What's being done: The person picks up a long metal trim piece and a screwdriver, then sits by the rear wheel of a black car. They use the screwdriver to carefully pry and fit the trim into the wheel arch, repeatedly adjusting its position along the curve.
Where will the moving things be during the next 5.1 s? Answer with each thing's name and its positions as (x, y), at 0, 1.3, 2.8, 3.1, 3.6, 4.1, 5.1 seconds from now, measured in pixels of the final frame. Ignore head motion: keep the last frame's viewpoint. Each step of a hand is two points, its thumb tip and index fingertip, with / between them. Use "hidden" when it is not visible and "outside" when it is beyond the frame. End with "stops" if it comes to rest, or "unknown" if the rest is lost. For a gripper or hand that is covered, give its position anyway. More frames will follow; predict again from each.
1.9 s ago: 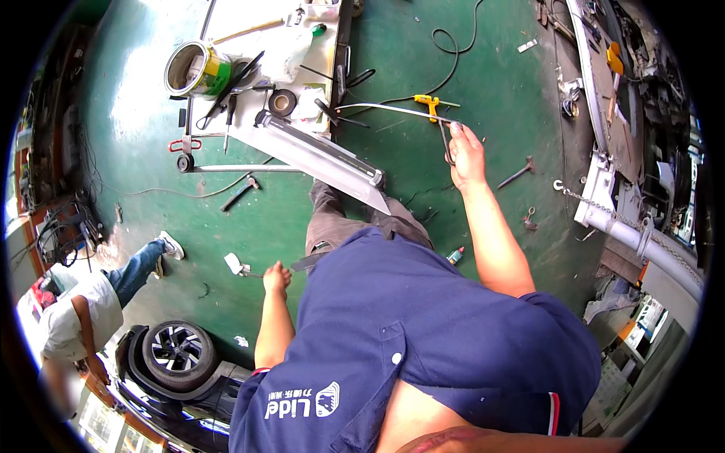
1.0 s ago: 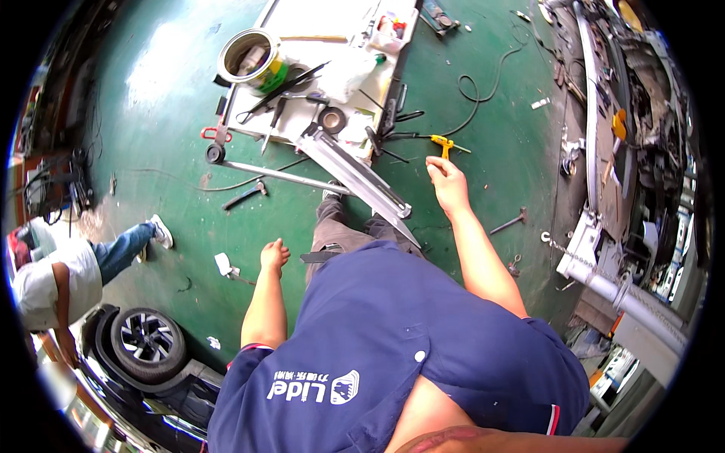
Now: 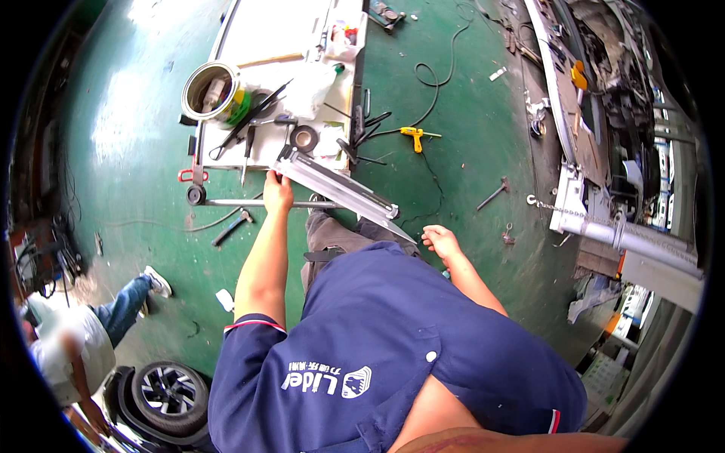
long metal rod with black T-handle: hidden hidden hidden (222, 48) (202, 40) (171, 27) (157, 320)
long white light panel: (340, 193) (330, 166) (330, 166) (330, 166) (330, 166) (330, 166) hidden
left hand: (286, 175)/(277, 172) (323, 329)/(325, 328) (301, 367)/(305, 364) (303, 364)/(310, 361) (299, 356)/(304, 353) (298, 347)/(305, 350) (279, 355)/(286, 349)
right hand: (428, 232)/(424, 230) (425, 218)/(423, 221) (200, 107)/(203, 96) (218, 108)/(222, 105) (182, 97)/(189, 94) (139, 72)/(147, 64) (115, 272)/(115, 271)

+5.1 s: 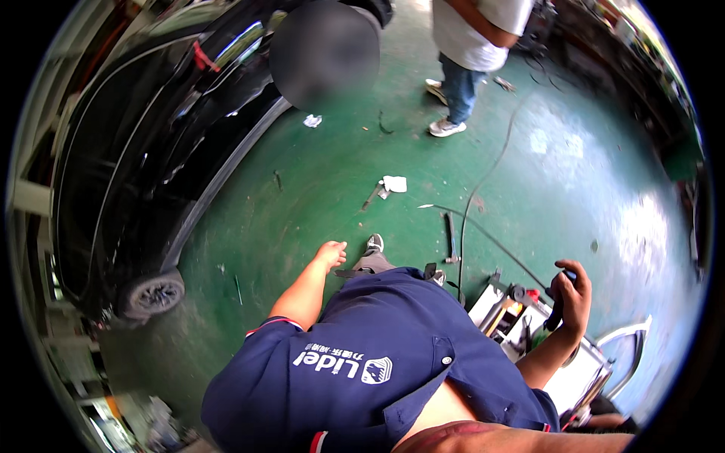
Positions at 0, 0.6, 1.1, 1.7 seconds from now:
long metal rod with black T-handle: (498, 243) (344, 192) (357, 184) (360, 92)
left hand: (345, 242)/(344, 248) (263, 199)/(271, 200) (264, 177)/(269, 182) (265, 102)/(270, 112)
right hand: (562, 274)/(560, 265) (488, 147)/(479, 146) (482, 155)/(481, 163) (454, 78)/(453, 82)

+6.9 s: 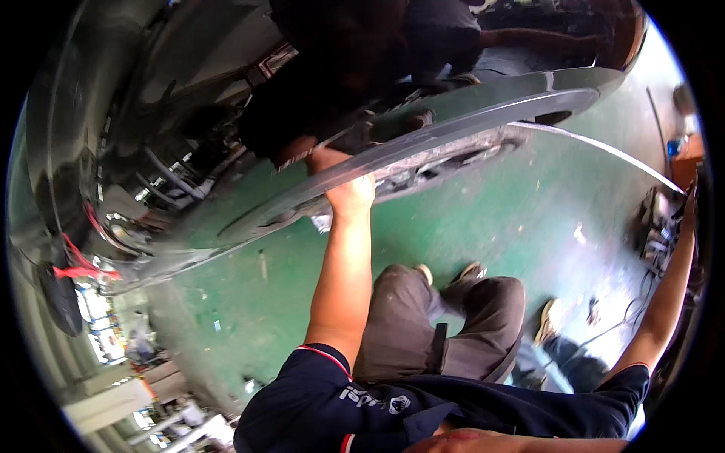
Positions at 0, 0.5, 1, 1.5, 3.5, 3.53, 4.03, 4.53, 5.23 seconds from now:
long metal rod with black T-handle: (578, 138) (521, 205) (484, 203) (470, 209) (417, 185) (414, 183) (418, 124) (443, 158) (377, 305)
left hand: (361, 140)/(347, 128) (351, 140)/(361, 140) (312, 154)/(336, 132) (298, 150)/(333, 122) (344, 129)/(347, 116) (348, 128)/(351, 116) (365, 221)/(337, 221) (368, 308)/(354, 305) (386, 384)/(388, 387)

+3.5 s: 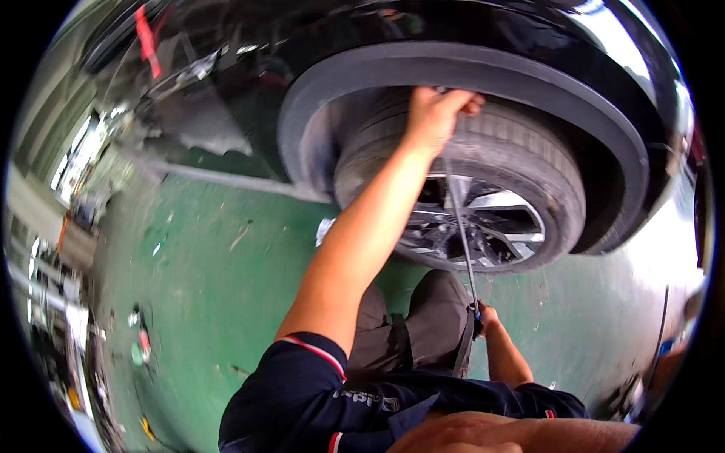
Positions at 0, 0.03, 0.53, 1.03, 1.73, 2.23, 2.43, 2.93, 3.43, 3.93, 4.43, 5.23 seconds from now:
long metal rod with black T-handle: (460, 221) (460, 218) (479, 195) (495, 224) (449, 230) stops
long white light panel: hidden hidden hidden hidden hidden hidden hidden hidden (97, 436) (101, 433) (76, 410) hidden
left hand: (463, 88)/(470, 85) (467, 90)/(473, 87) (418, 185)/(395, 165) (324, 315)/(311, 302) (273, 411)/(270, 417) outside unknown
right hand: (483, 295)/(476, 301) (480, 294)/(473, 300) (467, 286)/(462, 292) (478, 320)/(475, 330) (492, 374)/(496, 380) (371, 390)/(378, 397) (298, 429)/(302, 435) (247, 441)/(244, 450) outside (248, 437)/(261, 438) (219, 412)/(227, 415) (112, 452)/(122, 429)

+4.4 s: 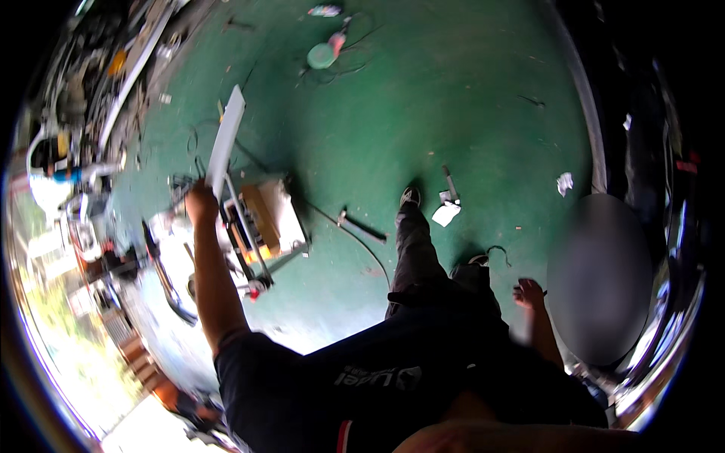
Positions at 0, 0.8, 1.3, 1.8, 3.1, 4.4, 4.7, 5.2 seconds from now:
long white light panel: (224, 142) (592, 354) (605, 357) (615, 356) (608, 361) (652, 343) (654, 346) (662, 360)
left hand: (210, 188)/(209, 181) (574, 312)/(575, 304) (611, 318)/(611, 316) (627, 314)/(625, 317) (654, 306)/(632, 314) (652, 346)/(658, 345) (653, 343)/(661, 341) (660, 364)/(667, 359)
right hand: (522, 280)/(519, 280) (583, 355)/(589, 349) (584, 364)/(586, 359) (591, 366)/(590, 367) (583, 368)/(585, 357) (613, 382)/(612, 382) (614, 379)/(613, 382) (609, 394)/(608, 397)

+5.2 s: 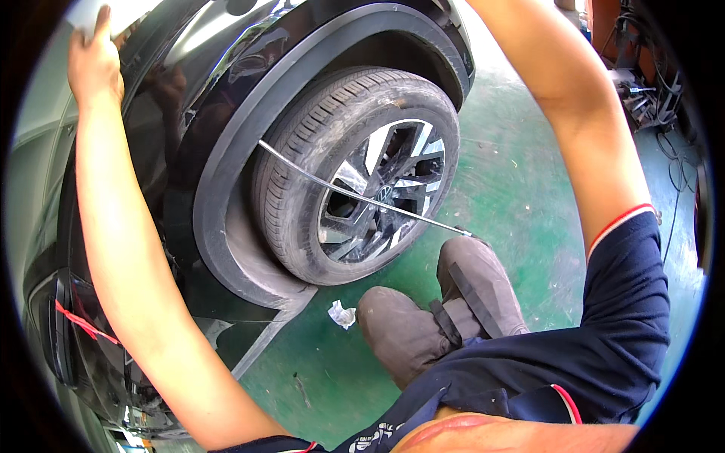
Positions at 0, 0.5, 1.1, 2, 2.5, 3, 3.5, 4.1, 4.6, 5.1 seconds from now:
long metal rod with black T-handle: (360, 197) (360, 197) (360, 197) (360, 197) (360, 197) (367, 198) (376, 192) (375, 192) (372, 197) (384, 201)
long white light panel: (125, 11) hidden hidden (126, 65) (104, 93) (112, 82) stops
left hand: (107, 11)/(104, 20) outside (168, 4)/outside (132, 114)/(123, 123) (159, 115)/(106, 126) (265, 145)/(273, 133) (276, 132)/(286, 128) (290, 129)/(294, 129) (271, 128)/(271, 127) (270, 131)/(274, 129)
right hand: outside outside outside outside (465, 199)/(477, 204) (482, 227)/(487, 239) (493, 224)/(499, 236) (492, 223)/(495, 237) (494, 225)/(493, 233) (495, 229)/(492, 238)

